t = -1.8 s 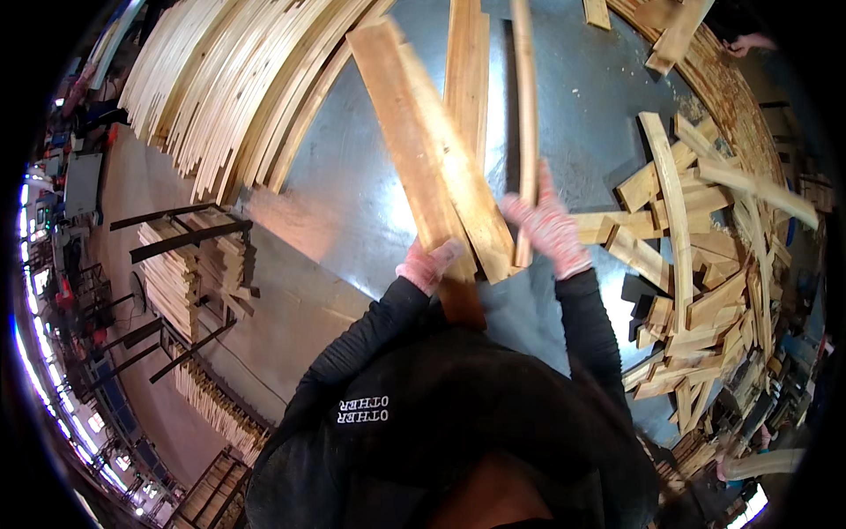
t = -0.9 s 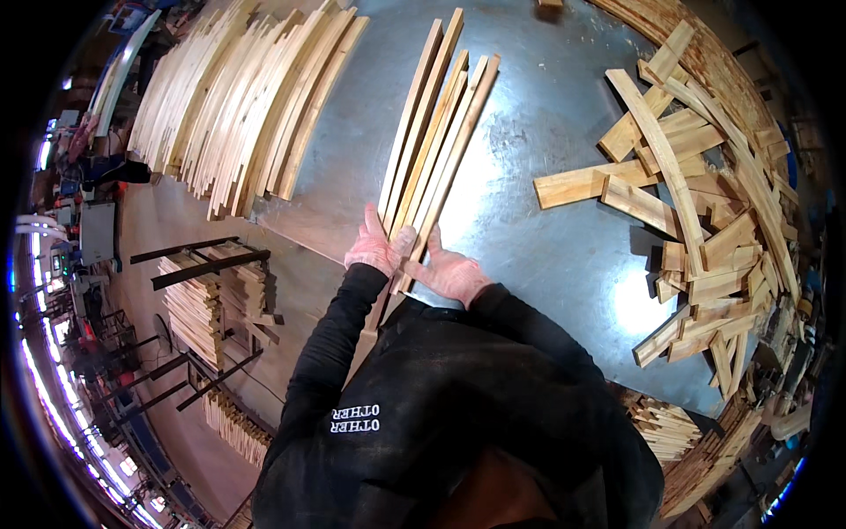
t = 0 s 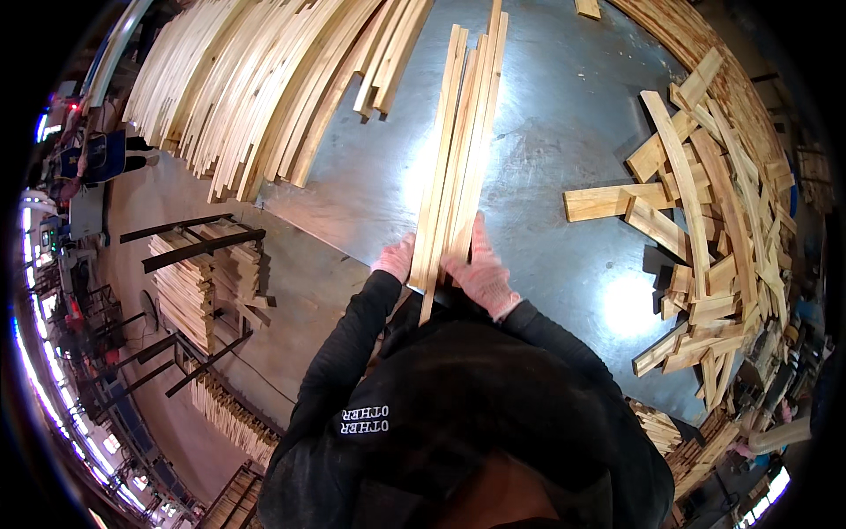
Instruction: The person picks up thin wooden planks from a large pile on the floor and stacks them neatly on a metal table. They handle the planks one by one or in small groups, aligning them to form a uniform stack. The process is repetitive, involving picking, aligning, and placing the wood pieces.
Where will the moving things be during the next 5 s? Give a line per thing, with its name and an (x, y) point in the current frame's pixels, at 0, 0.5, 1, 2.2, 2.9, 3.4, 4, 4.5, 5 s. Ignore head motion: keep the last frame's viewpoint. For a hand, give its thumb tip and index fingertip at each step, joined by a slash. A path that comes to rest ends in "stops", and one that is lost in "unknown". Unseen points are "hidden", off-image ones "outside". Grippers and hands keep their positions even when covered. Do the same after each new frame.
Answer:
bundle of thin wooden planks: (459, 159) (442, 120) (431, 103) (385, 93) stops
small bundle of short planks: (394, 50) (394, 50) outside hidden hidden hidden hidden hidden hidden
bundle of thin wooden planks: hidden hidden hidden (603, 170) (593, 194) (602, 193) (593, 190) (565, 206) (501, 179)
reddish wooden planks: hidden hidden hidden hidden hidden (732, 319) (732, 319) (722, 297) (680, 234)
left hand: (417, 241)/(415, 236) (415, 204)/(395, 209) (397, 70)/(362, 44) (575, 216)/(578, 215) (602, 245)/(608, 241) (605, 250)/(603, 247) (575, 241)/(569, 236) (584, 246)/(572, 235) (513, 243)/(491, 229)
right hand: (449, 253)/(482, 211) (422, 200)/(462, 168) (420, 170)/(453, 134) (642, 183)/(656, 177) (637, 178)/(667, 173) (631, 280)/(657, 268) (612, 292)/(634, 271) (710, 278)/(707, 304) (605, 301)/(619, 287)

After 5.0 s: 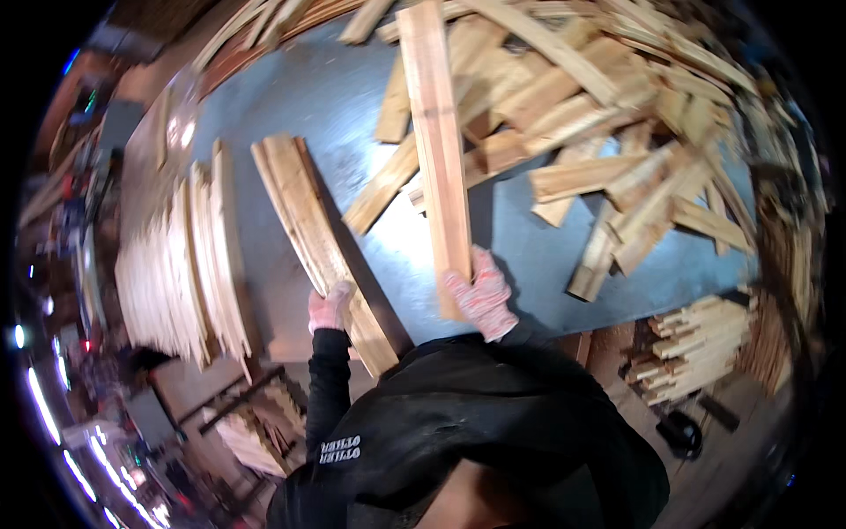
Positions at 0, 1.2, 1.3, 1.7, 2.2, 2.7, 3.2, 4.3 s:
bundle of thin wooden planks: (317, 245) (294, 244) (293, 244) (287, 250) (287, 250) (287, 250) (295, 248) (284, 255)
yellowish wooden plank: hidden (377, 92) (377, 92) (377, 108) (375, 158) (316, 218) (281, 246) hidden
pale wooden plank: hidden (525, 43) (525, 43) (525, 43) (553, 49) (355, 192) (308, 231) hidden
long yellowish wooden plank: (394, 179) (394, 179) (394, 179) (394, 179) (394, 179) (394, 179) (407, 163) (308, 214)
left hand: (345, 286)/(332, 285) (333, 305)/(285, 295) (330, 307)/(281, 298) (320, 259)/(323, 240) (384, 292)/(397, 277) (365, 327)/(346, 318) (350, 332)/(314, 317) (354, 313)/(340, 286)
right hand: (447, 271)/(464, 244) (340, 321)/(328, 292) (344, 235)/(347, 198) (411, 172)/(425, 164) (538, 57)/(524, 30) (322, 151)/(341, 151) (409, 219)/(385, 192) (445, 115)/(489, 65)

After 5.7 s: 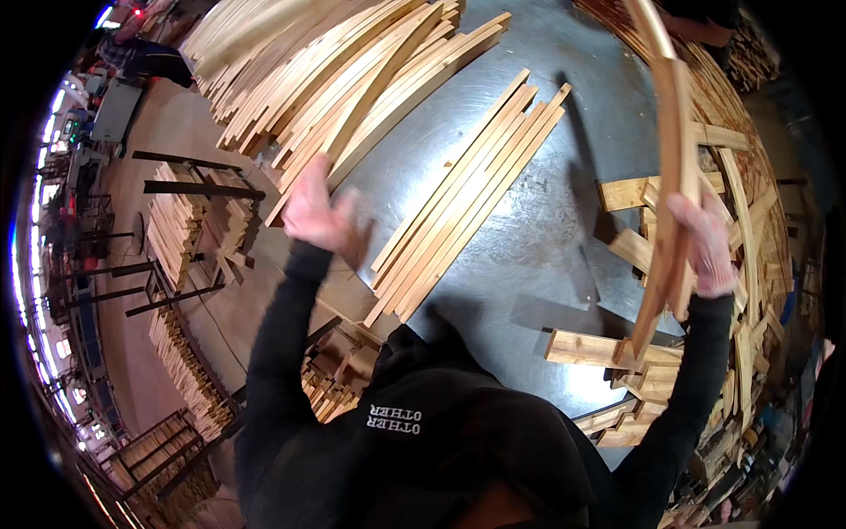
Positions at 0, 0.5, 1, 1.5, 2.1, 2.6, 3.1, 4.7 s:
bundle of thin wooden planks: (463, 198) (479, 181) (479, 186) (545, 88) (490, 164) (408, 154) (408, 179) (423, 135)
pair of long wooden planks: (674, 185) (540, 185) (503, 199) hidden hidden hidden hidden hidden
knotty wooden plank: hidden hidden hidden (584, 119) (584, 119) (584, 119) (584, 119) (588, 156)
left hand: (353, 195)/(325, 156) (444, 288)/(415, 223) (448, 190)/(430, 151) (522, 75)/(518, 37) (439, 194)/(440, 158) (367, 234)/(329, 200) (315, 279)/(332, 281) (417, 172)/(406, 125)
right hand: (677, 198)/(674, 175) (546, 170)/(540, 181) (506, 199)/(542, 188) (597, 93)/(610, 67) (479, 219)/(510, 198) (451, 178)/(455, 165) (484, 79)/(512, 51) (534, 173)/(524, 163)

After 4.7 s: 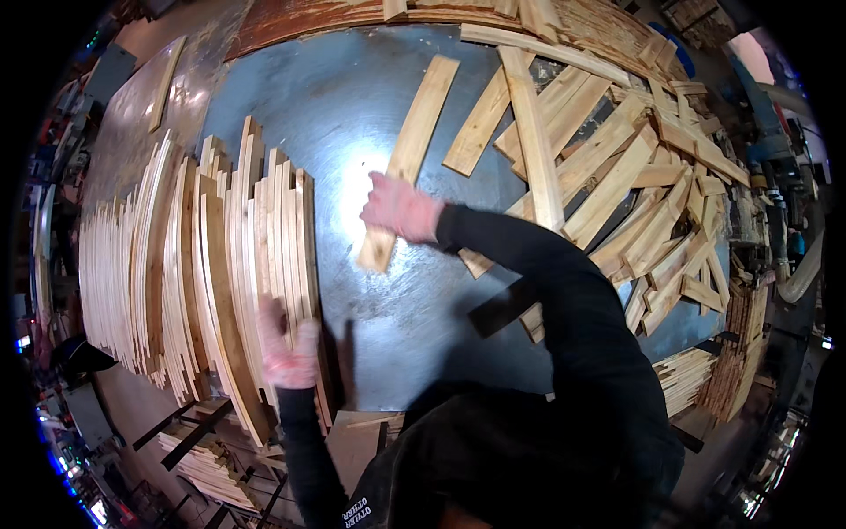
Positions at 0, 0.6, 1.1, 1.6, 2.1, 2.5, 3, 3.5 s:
long yellowish wooden plank: (222, 304) (222, 304) (227, 303) (238, 310) stops
knotty wooden plank: (411, 156) (416, 262) (416, 262) (431, 264) (519, 194) (544, 206) (537, 247) (546, 228)
tan wooden plank: (531, 132) (480, 173) (263, 314) (250, 251) hidden hidden hidden hidden
long pale wooden plank: hidden (561, 169) (561, 169) (561, 169) (561, 169) (595, 193) (529, 210) (540, 193)
short yellowish wooden plank: (484, 116) (484, 116) (484, 116) (484, 116) (484, 116) (484, 116) (484, 116) (491, 149)
left hand: (305, 323)/(265, 297) (361, 323)/(323, 309) (249, 362)/(234, 367) (320, 340)/(274, 322) (487, 229)/(479, 222) (511, 267)/(505, 245) (474, 227)/(438, 187) (467, 220)/(463, 208)
right hand: (386, 217)/(373, 216) (496, 216)/(473, 193) (281, 365)/(278, 327) (402, 255)/(439, 209) (504, 283)/(492, 266) (582, 239)/(585, 226) (506, 285)/(526, 256) (520, 252)/(535, 231)

